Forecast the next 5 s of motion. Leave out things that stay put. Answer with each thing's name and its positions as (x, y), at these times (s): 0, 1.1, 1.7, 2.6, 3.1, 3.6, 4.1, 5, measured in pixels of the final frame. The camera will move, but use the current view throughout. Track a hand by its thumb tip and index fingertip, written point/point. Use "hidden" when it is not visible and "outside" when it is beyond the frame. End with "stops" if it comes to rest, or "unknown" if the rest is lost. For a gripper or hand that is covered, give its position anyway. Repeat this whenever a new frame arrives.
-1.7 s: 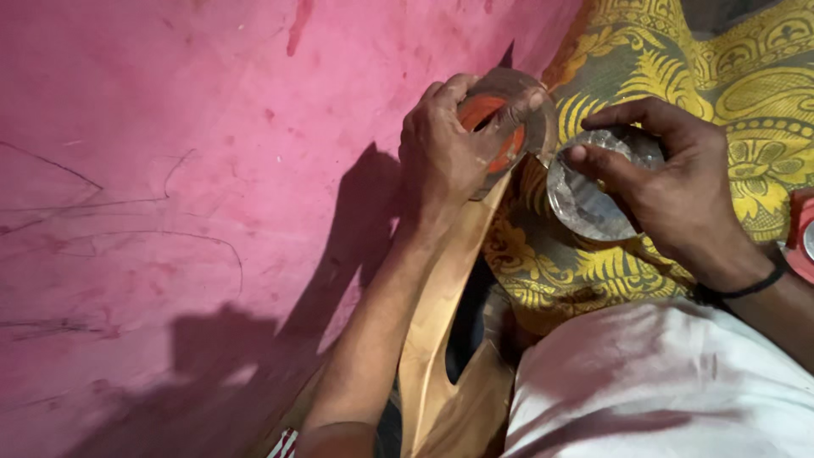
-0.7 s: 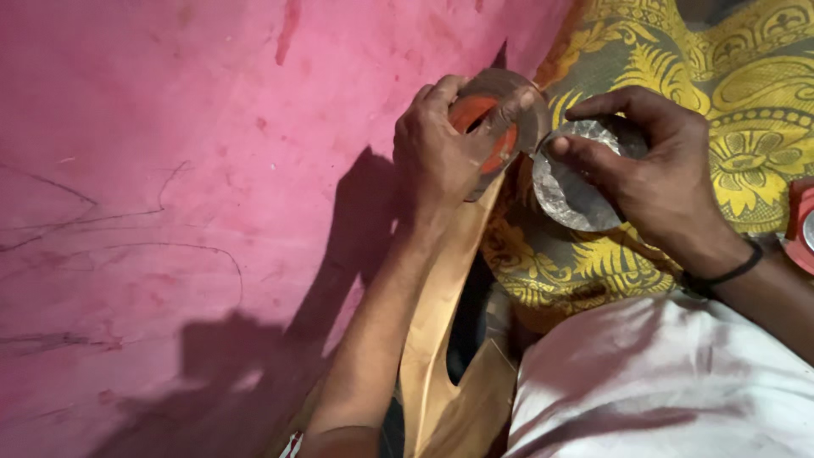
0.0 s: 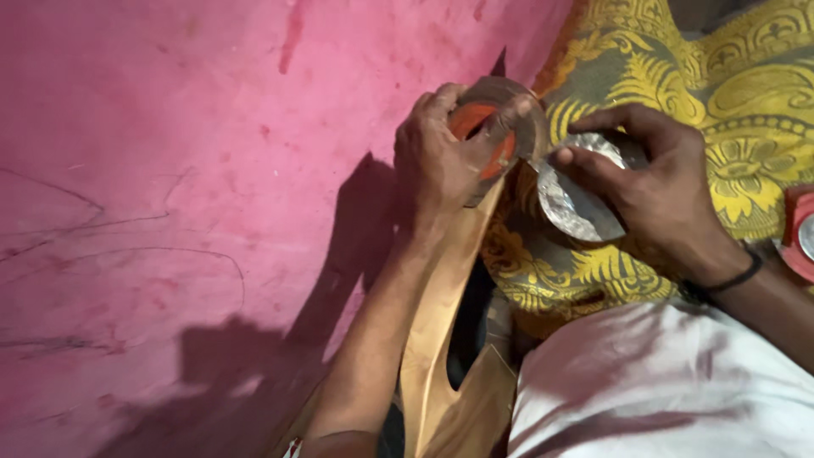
right hand: (569, 156)/(574, 138) (566, 154)/(574, 135) (567, 155)/(581, 133) (568, 156)/(572, 146) (572, 149)/(579, 131) (567, 149)/(578, 127) (583, 142)/(582, 130) (579, 140)/(576, 123)

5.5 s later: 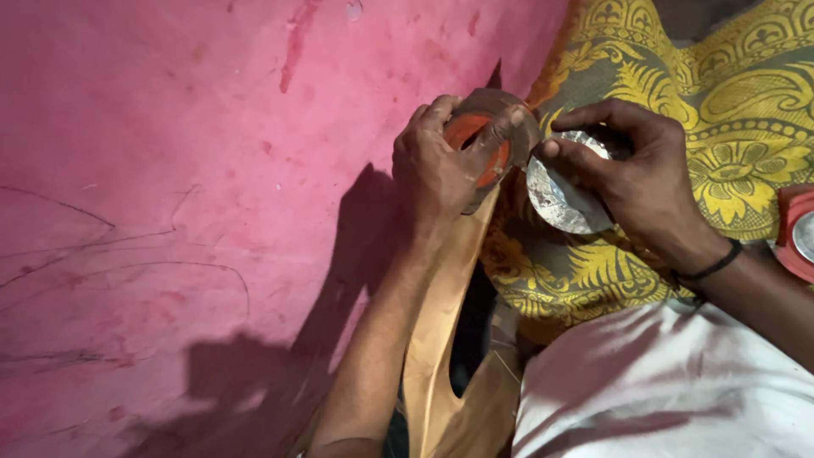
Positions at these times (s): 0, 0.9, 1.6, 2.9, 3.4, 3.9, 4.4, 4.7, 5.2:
stack of brown discs with orange centre: (485, 146) (485, 147) (502, 112) hidden hidden hidden hidden hidden hidden
shiny silver metal disc: (581, 181) (572, 219) (592, 206) (559, 205) (554, 188) (545, 189) (549, 190) (576, 187) (554, 182)
rusty flat blade with silver tip: hidden hidden (572, 26) (483, 135) (474, 112) (476, 106) (479, 134) (480, 122) (492, 127)
left hand: (521, 123)/(478, 118) (497, 92)/(474, 99) outside/(533, 7) outside/(442, 68) outside/(434, 46) (415, 26)/(436, 74) (451, 70)/(432, 63) (446, 54)/(437, 66) (463, 59)/(447, 74)
right hand: (561, 144)/(559, 130) (547, 154)/(523, 183) (568, 122)/(543, 143) (538, 176)/(538, 135) (530, 162)/(528, 128) (521, 160)/(512, 128) (527, 163)/(526, 132) (559, 146)/(559, 116) (530, 143)/(533, 119)

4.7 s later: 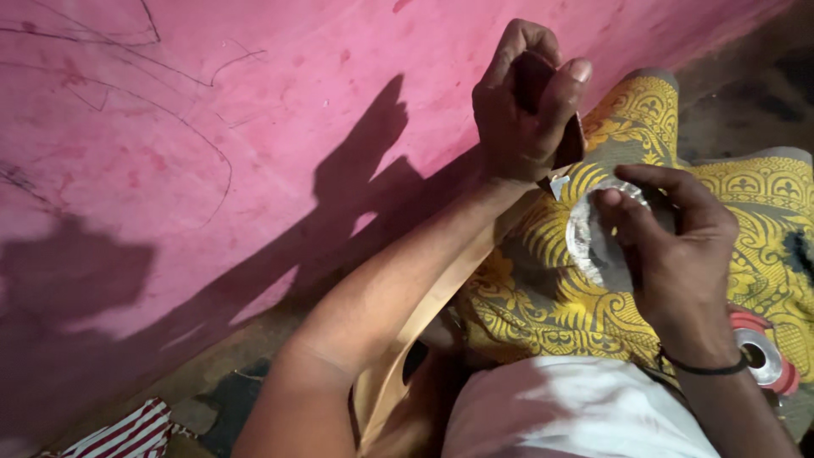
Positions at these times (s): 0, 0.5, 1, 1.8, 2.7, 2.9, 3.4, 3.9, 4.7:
shiny silver metal disc: (609, 234) (591, 223) (585, 238) (600, 231) (597, 244) (605, 225) (605, 248) (615, 228) (605, 239)
rusty flat blade with silver tip: (568, 140) (582, 149) (577, 145) (577, 150) (579, 153) (575, 153) (586, 161) (584, 160) (584, 146)
left hand: (582, 66)/(557, 74) (599, 77)/(564, 84) (591, 67)/(565, 78) (579, 70)/(565, 82) (588, 71)/(567, 91) (583, 66)/(562, 95) (599, 80)/(572, 97) (593, 76)/(574, 97) (593, 63)/(570, 86)
right hand: (615, 193)/(621, 170) (588, 180)/(597, 163) (581, 198)/(590, 176) (600, 188)/(605, 173) (596, 199)/(605, 186) (606, 179)/(614, 164) (603, 205)/(615, 193) (620, 180)/(625, 165) (608, 193)/(613, 179)

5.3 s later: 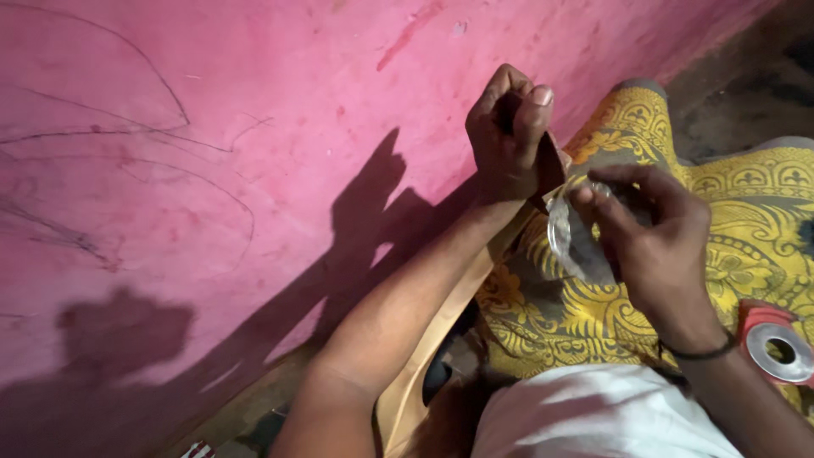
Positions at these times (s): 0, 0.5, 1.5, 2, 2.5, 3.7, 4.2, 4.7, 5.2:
shiny silver metal disc: (593, 232) (593, 233) (590, 241) (594, 230) (594, 251) (678, 233) (699, 234) (643, 222) (649, 240)
left hand: (545, 86)/(531, 115) (546, 90)/(532, 116) (541, 98)/(529, 120) (544, 99)/(531, 127) (552, 105)/(539, 127) (542, 96)/(529, 121) (552, 91)/(536, 124) (543, 93)/(530, 124) (542, 99)/(531, 124)
right hand: (586, 191)/(595, 181) (587, 190)/(590, 180) (583, 200)/(591, 190) (589, 189)/(594, 176) (583, 213)/(596, 204) (676, 200)/(640, 190) (688, 234)/(636, 222) (662, 205)/(657, 194) (660, 207)/(664, 197)

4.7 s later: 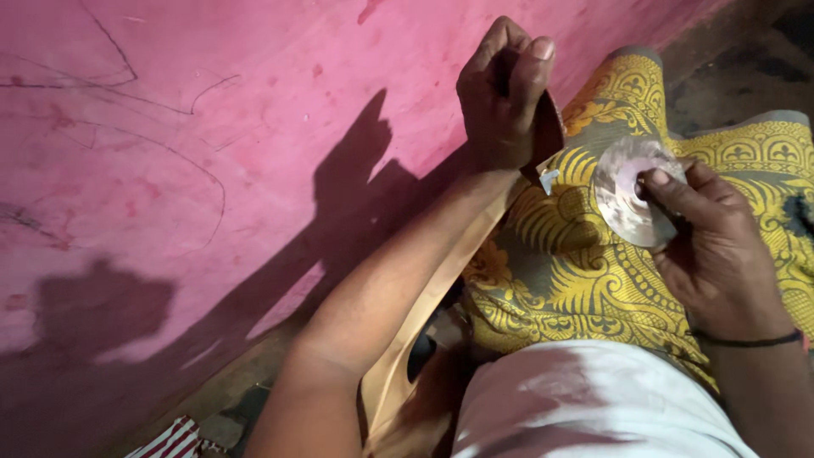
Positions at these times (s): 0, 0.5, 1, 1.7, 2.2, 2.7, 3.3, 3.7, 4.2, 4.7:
shiny silver metal disc: (641, 191) (646, 210) (588, 215) (588, 218) (583, 209) (586, 209) (599, 217) (592, 210) (590, 217) (583, 210)
rusty flat blade with silver tip: (548, 126) (550, 129) (554, 133) (560, 133) (548, 133) (552, 131) (567, 133) (556, 131) (556, 132) (549, 134)
left hand: (545, 43)/(527, 79) (544, 49)/(529, 80) (547, 53)/(531, 84) (557, 50)/(534, 82) (543, 49)/(525, 76) (548, 49)/(529, 78) (566, 48)/(540, 73) (553, 51)/(538, 75) (556, 53)/(534, 74) (548, 49)/(530, 73)
right hand: (662, 173)/(657, 162) (660, 175)/(665, 165) (574, 183)/(588, 160) (573, 177)/(595, 158) (573, 173)/(589, 155) (578, 174)/(593, 156) (584, 176)/(604, 162) (582, 169)/(598, 152) (577, 177)/(594, 160) (575, 171)/(591, 155)

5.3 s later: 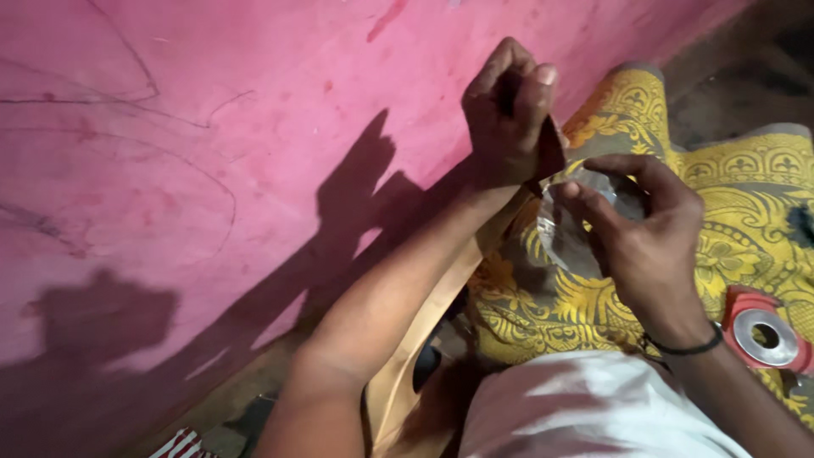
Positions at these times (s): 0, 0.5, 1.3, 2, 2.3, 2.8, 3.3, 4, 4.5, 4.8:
shiny silver metal disc: (585, 225) (595, 229) (603, 232) (600, 236) (595, 235) (611, 229) (622, 228) (630, 234) (601, 252) (598, 255)
rusty flat blade with silver tip: (551, 148) (564, 156) (514, 128) (526, 135) (540, 143) (534, 144) (551, 143) (543, 145) (551, 156) (563, 159)
left hand: (545, 70)/(528, 94) (568, 77)/(548, 103) (492, 54)/(490, 79) (519, 63)/(505, 76) (540, 70)/(515, 85) (510, 61)/(512, 94) (523, 61)/(537, 88) (527, 59)/(539, 100) (547, 76)/(542, 109) (559, 87)/(561, 112)
right hand: (573, 187)/(588, 172) (581, 191)/(599, 173) (592, 197)/(606, 181) (591, 201)/(601, 184) (587, 198)/(597, 183) (608, 192)/(610, 178) (620, 190)/(624, 172) (621, 198)/(630, 173) (588, 220)/(601, 197) (588, 221)/(598, 202)

